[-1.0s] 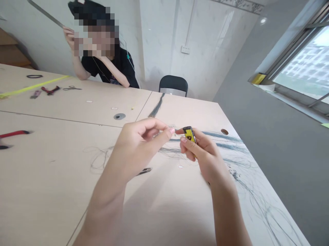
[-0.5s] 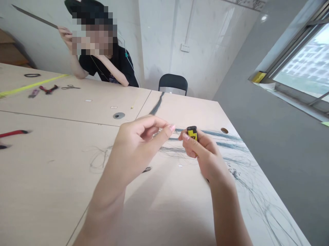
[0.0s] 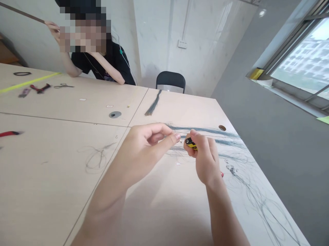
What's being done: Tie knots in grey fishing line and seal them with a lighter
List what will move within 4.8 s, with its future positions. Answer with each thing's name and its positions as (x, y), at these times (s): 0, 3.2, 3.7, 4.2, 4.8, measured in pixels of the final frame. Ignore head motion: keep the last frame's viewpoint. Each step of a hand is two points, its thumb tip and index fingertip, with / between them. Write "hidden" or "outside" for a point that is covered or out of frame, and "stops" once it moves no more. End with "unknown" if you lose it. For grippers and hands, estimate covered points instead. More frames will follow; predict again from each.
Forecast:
yellow lighter: (191, 143) (180, 209) (165, 194) stops
black thread snips: (140, 169) (140, 169) (140, 169) (136, 167) (181, 131)
strand of grey fishing line: (181, 138) hidden hidden (89, 130) (123, 130)
right hand: (190, 129)/(198, 154) (181, 203)/(179, 192) (152, 190)/(145, 177) (137, 172)/(133, 171) (179, 121)/(163, 125)

